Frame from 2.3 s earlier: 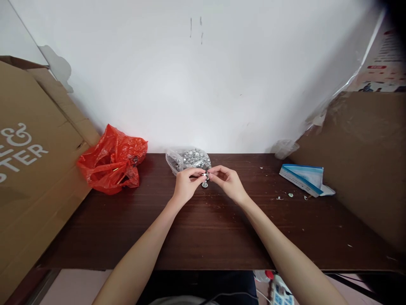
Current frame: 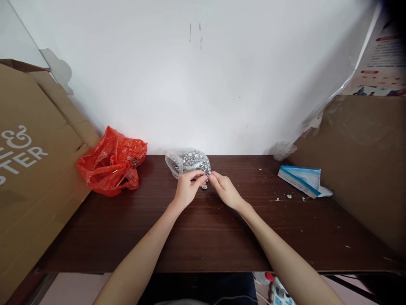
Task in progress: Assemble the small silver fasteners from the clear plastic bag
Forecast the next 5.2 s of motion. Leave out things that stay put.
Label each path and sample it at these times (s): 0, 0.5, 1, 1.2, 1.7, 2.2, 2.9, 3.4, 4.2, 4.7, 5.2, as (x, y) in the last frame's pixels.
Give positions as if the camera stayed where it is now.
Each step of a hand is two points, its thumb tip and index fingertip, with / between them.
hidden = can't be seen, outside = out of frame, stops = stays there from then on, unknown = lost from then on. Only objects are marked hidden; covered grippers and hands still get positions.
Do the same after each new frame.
left hand: (207, 177)/(207, 176) (208, 177)/(208, 172) (207, 176)/(211, 173) (208, 176)/(210, 177) (211, 183)/(215, 178) (208, 179)/(211, 177) (210, 181)/(213, 183) (207, 178)/(211, 177) (209, 179)/(212, 187) (207, 177)/(209, 174) (210, 179)/(210, 178)
right hand: (209, 175)/(212, 186) (211, 172)/(214, 185) (214, 170)/(216, 184) (214, 170)/(217, 184) (217, 169)/(219, 183) (217, 169)/(219, 183) (215, 170)/(219, 184) (214, 170)/(218, 185) (215, 170)/(219, 185) (214, 171)/(218, 186) (212, 173)/(215, 187)

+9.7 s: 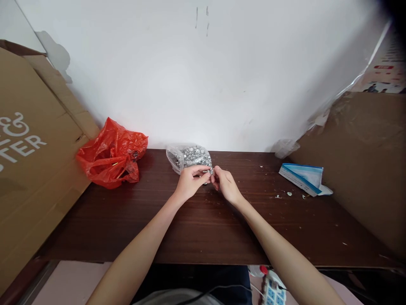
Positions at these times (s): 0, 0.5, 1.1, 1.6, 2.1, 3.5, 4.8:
left hand: (211, 175)/(211, 168) (211, 176)/(212, 172) (212, 176)/(213, 172) (210, 172)/(215, 171) (214, 180)/(216, 180) (210, 176)/(210, 174) (211, 176)/(210, 180)

